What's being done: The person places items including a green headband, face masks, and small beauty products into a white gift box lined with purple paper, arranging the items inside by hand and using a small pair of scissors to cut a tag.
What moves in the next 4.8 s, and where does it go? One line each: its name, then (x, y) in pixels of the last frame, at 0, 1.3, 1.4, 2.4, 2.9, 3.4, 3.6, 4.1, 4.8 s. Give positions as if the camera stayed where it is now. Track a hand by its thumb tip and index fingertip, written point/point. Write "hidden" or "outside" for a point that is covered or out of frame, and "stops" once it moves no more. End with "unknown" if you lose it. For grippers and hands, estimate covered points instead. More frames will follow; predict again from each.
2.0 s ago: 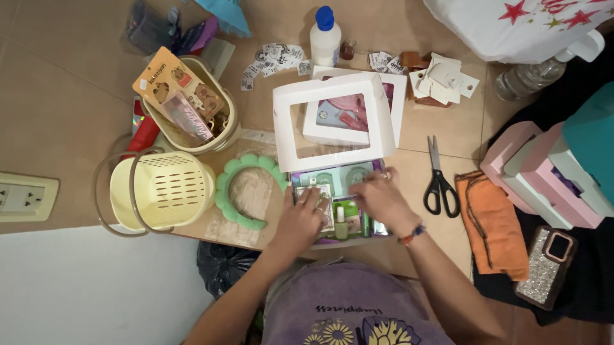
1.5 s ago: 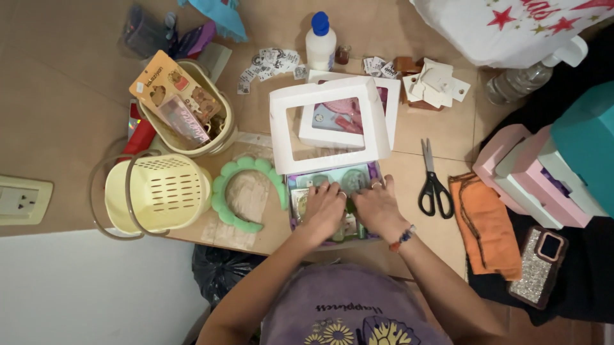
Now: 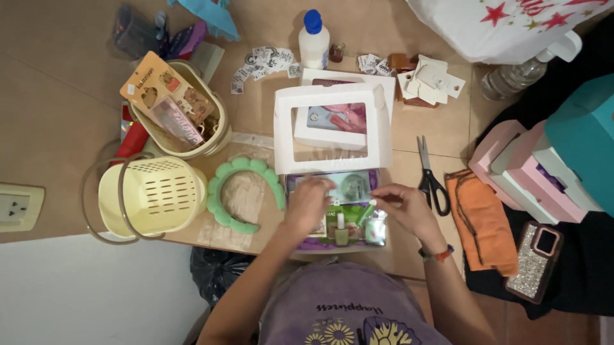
green nail polish bottle with white cap: (342, 231) (342, 231) (342, 231) (342, 231) (304, 233) (299, 233) (304, 232) stops
pale green and yellow face mask sachet: (318, 225) (302, 198) (302, 197) (307, 201) (311, 197) stops
bright green lip mask packet: (351, 219) (351, 219) (351, 219) (333, 221) (347, 216) stops
slim green cosmetic tube: (366, 215) hidden hidden hidden hidden hidden hidden (288, 236) (285, 242)
left hand: (330, 202)/(335, 193) (289, 211)/(294, 191) (285, 211)/(291, 190) (301, 225)/(286, 218) (293, 228)/(290, 218) (287, 231)/(289, 225) (288, 234)/(289, 227) (285, 223)/(286, 223) (287, 227)/(293, 229)
right hand: (369, 207)/(369, 197) (290, 219)/(300, 215) (288, 221)/(297, 216) (334, 214)/(337, 212) (302, 221)/(304, 218) (305, 236)/(298, 223) (316, 246)/(310, 233) (317, 254)/(315, 246) (316, 262)/(314, 250)

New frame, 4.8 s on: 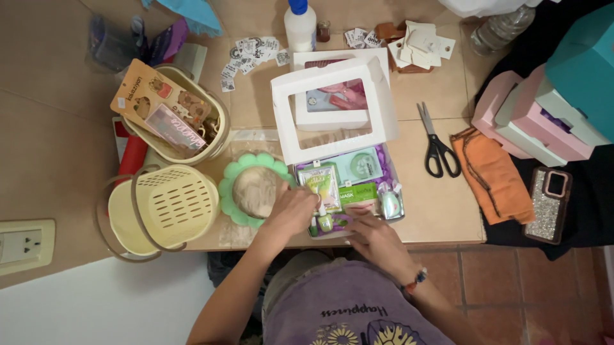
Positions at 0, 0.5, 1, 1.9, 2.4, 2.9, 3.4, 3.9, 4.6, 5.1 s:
white gift box with window lid and purple lining: (341, 165) (338, 164) (349, 155) (350, 151) (346, 154) (348, 154) (348, 154) (348, 154) (348, 154) (351, 148)
green scalloped headband: (255, 189) (255, 189) (255, 189) (255, 189) (260, 188) (261, 189) (262, 190) (352, 161) (348, 159) (346, 149)
slim green cosmetic tube: (313, 227) (316, 212) (316, 212) (320, 193) (323, 199) (338, 190) stops
left hand: (308, 214)/(315, 215) (306, 208)/(303, 197) (309, 206)/(308, 190) (301, 193)/(304, 189) (249, 170)/(244, 149) (248, 169)/(244, 148) (241, 173)/(246, 156) (337, 132)/(356, 113) (319, 156)/(310, 132) (307, 188)/(293, 156)
right hand: (345, 242)/(341, 231) (387, 214)/(386, 206) (407, 205)/(408, 194) (316, 196)/(319, 189) (312, 203)/(311, 199) (325, 211)/(315, 201) (332, 209)/(326, 195) (383, 156)/(387, 129) (417, 161)/(419, 146) (405, 185)/(406, 174)

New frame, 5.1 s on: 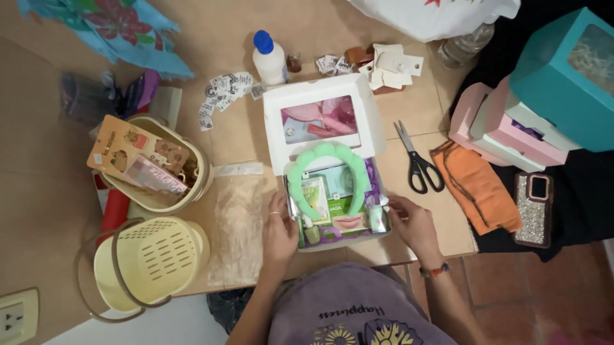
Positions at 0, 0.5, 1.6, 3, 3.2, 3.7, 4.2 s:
green scalloped headband: (327, 180) (329, 179) (334, 203) (326, 204) stops
left hand: (292, 224)/(275, 193) (305, 194)/(289, 171) (283, 207)/(287, 191) (295, 218)/(290, 201) (294, 212)/(288, 195) (300, 199)/(292, 178) (299, 199)/(293, 179)
right hand: (389, 210)/(390, 197) (358, 184)/(365, 158) (367, 205)/(372, 185) (353, 205)/(356, 184) (347, 212)/(342, 199) (306, 217)/(302, 211) (310, 214)/(308, 212)

